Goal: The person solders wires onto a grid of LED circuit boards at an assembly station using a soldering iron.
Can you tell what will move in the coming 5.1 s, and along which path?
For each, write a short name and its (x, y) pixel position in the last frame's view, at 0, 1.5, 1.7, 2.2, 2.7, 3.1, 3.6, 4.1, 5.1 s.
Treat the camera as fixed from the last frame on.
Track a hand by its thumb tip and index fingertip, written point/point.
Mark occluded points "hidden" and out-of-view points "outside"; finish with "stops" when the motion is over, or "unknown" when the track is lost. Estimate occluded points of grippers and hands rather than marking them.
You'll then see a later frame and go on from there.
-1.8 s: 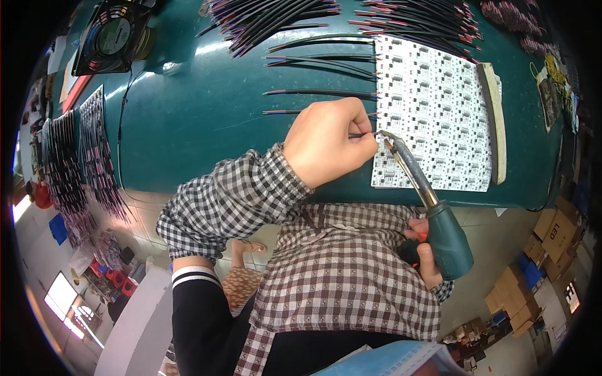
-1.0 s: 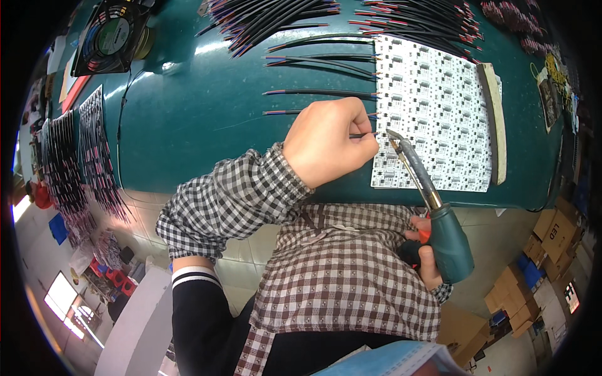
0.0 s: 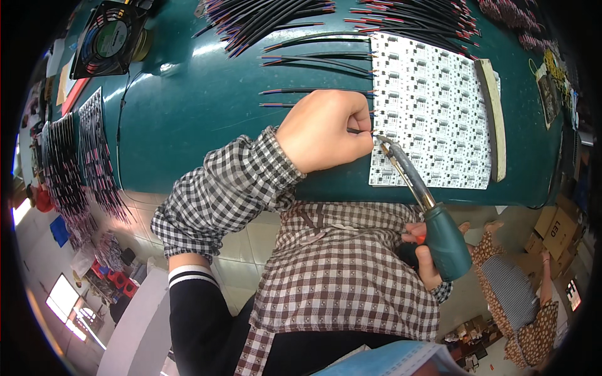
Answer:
green soldering gun: (436, 215) (479, 212) (479, 207) (477, 216) (452, 226) (439, 227) (435, 225) (433, 225) (436, 232)
black wire with red-blue ends: (354, 131) (321, 121) stops
left hand: (360, 137)/(356, 130) (300, 16)/(297, 6) (291, 18)/(291, 9) (302, 53)/(314, 40) (355, 157)/(350, 149) stops
right hand: (407, 252)/(425, 213) (469, 244)/(463, 214) (468, 239)/(460, 212) (465, 249)/(464, 218) (435, 255)/(434, 225) (414, 262)/(427, 226) (410, 259)/(423, 226) (402, 259)/(420, 227) (420, 263)/(420, 234)

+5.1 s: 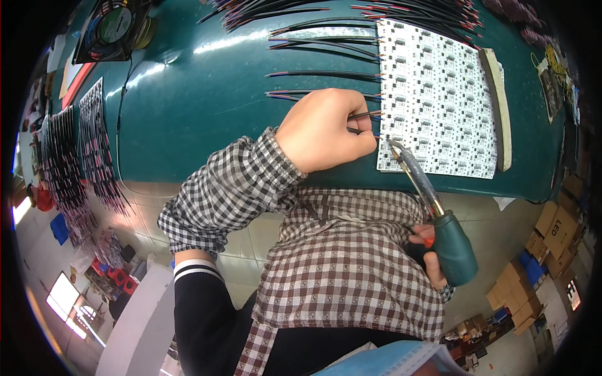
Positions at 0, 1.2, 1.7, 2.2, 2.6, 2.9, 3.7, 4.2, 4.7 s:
black wire with red-blue ends: (355, 131) (355, 131) (286, 122) stops
black wire with red-blue ends: (359, 116) (359, 116) (357, 133) (354, 149) stops
left hand: (363, 137)/(355, 130) (362, 136)/(354, 129) (348, 150)/(379, 137) (365, 153)/(360, 145) stops
right hand: (429, 255)/(428, 225) (420, 255)/(429, 222) (438, 257)/(438, 222) (418, 257)/(430, 221) (413, 255)/(432, 217) (422, 253)/(421, 229) (416, 258)/(431, 219) (423, 258)/(421, 236) (419, 257)/(419, 239)

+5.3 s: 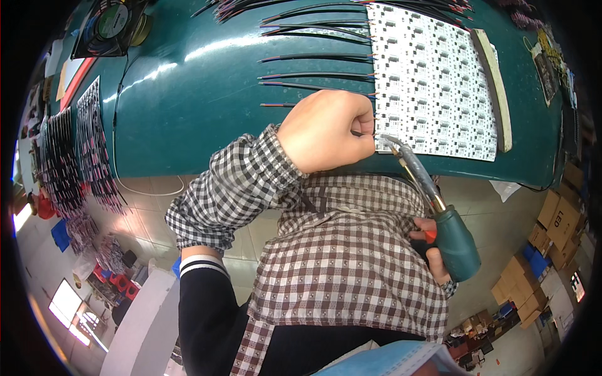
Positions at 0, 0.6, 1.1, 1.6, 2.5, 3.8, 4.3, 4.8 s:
green soldering gun: (447, 217) (444, 211) (442, 212) (444, 213) (440, 211) (438, 214) (496, 193) (529, 175)
black wire with red-blue ends: (356, 134) (356, 134) (355, 136) (353, 138) (352, 145) (348, 144) (277, 173) (277, 173)
right hand: (434, 247)/(429, 227) (418, 246)/(425, 220) (415, 249)/(426, 217) (429, 248)/(426, 221) (412, 247)/(422, 222) (422, 250)/(420, 228) (488, 227)/(480, 190) (526, 204)/(508, 169)

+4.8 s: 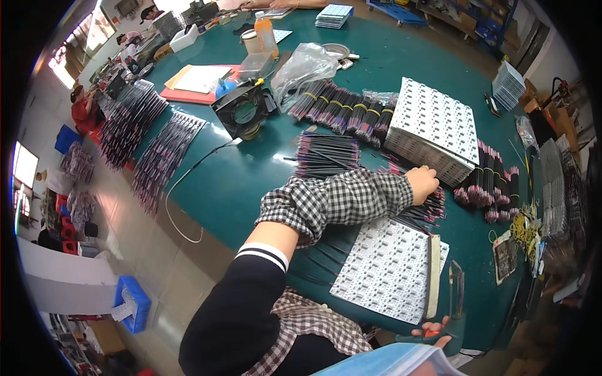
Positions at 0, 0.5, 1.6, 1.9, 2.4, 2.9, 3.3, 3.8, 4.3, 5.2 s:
green soldering gun: (456, 321) (454, 315) (439, 298) (443, 292) (428, 286) (423, 287) (420, 288) (412, 286) (410, 284) (407, 282)
bunch of black wires with red-white ends: hidden (435, 153) (365, 208) (356, 191) (366, 212) (368, 210) stops
left hand: (424, 192)/(427, 186) (437, 156)/(437, 148) (374, 222)/(369, 220) (368, 212)/(365, 209) (369, 220)/(365, 217) (372, 221)/(368, 221) (370, 219)/(360, 213) unknown
right hand: (448, 339)/(442, 318) (450, 333)/(442, 310) (434, 317)/(430, 295) (435, 309)/(434, 291) (416, 302)/(416, 291) (412, 305)/(411, 292) (407, 305)/(407, 294) (396, 302)/(394, 295) (394, 298)/(391, 298) (394, 294)/(391, 294)

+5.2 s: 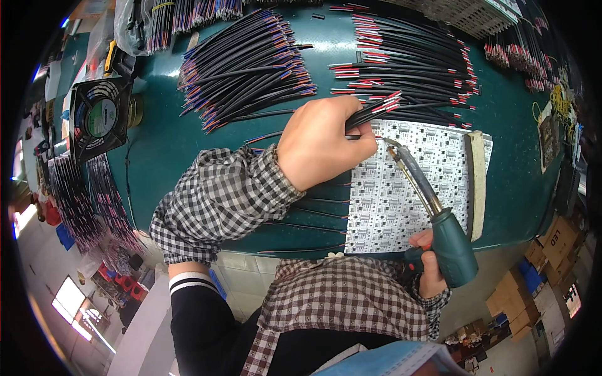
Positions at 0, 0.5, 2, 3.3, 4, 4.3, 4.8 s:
green soldering gun: (443, 221) (444, 221) (439, 219) (443, 217) (441, 215) (446, 216) (467, 226)
bunch of black wires with red-white ends: (359, 117) (361, 117) (365, 121) (369, 126) (371, 126) (372, 126) (319, 77)
black wire with red-white ends: (354, 137) (356, 136) (358, 138) (362, 142) (364, 142) (364, 142) (291, 130)
left hand: (363, 133)/(346, 129) (365, 130)/(345, 127) (369, 133)/(354, 125) (372, 136)/(361, 127) (373, 135)/(361, 127) (372, 133)/(362, 126) (325, 92)/(329, 80)
right hand: (426, 252)/(423, 237) (412, 258)/(426, 229) (404, 253)/(428, 223) (409, 249)/(430, 219) (405, 248)/(431, 216) (408, 248)/(434, 217) (444, 257)/(444, 228)

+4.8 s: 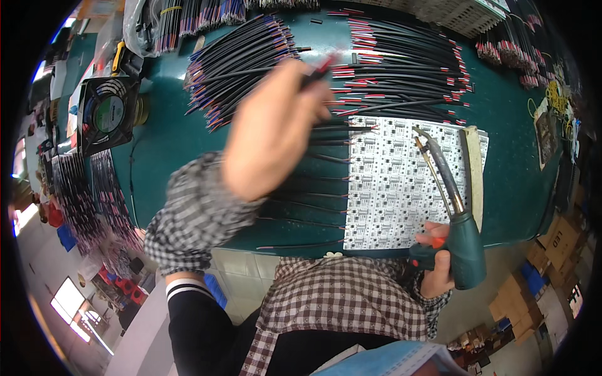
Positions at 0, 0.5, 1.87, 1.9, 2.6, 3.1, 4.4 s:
green soldering gun: (462, 222) (453, 227) (434, 229) (434, 229) (435, 230) (433, 230) (437, 227)
bunch of black wires with red-white ends: (311, 77) (350, 129) (361, 132) stops
left hand: (317, 90)/(321, 80) (357, 152)/(345, 134) (365, 147)/(346, 143) (365, 147)/(346, 144) (366, 149)/(348, 144) (367, 147)/(347, 143) (370, 145)/(354, 140)
right hand: (440, 253)/(439, 225) (431, 257)/(436, 223) (403, 261)/(417, 237) (403, 261)/(417, 236) (407, 259)/(415, 242) (404, 260)/(415, 240) (409, 257)/(421, 236)

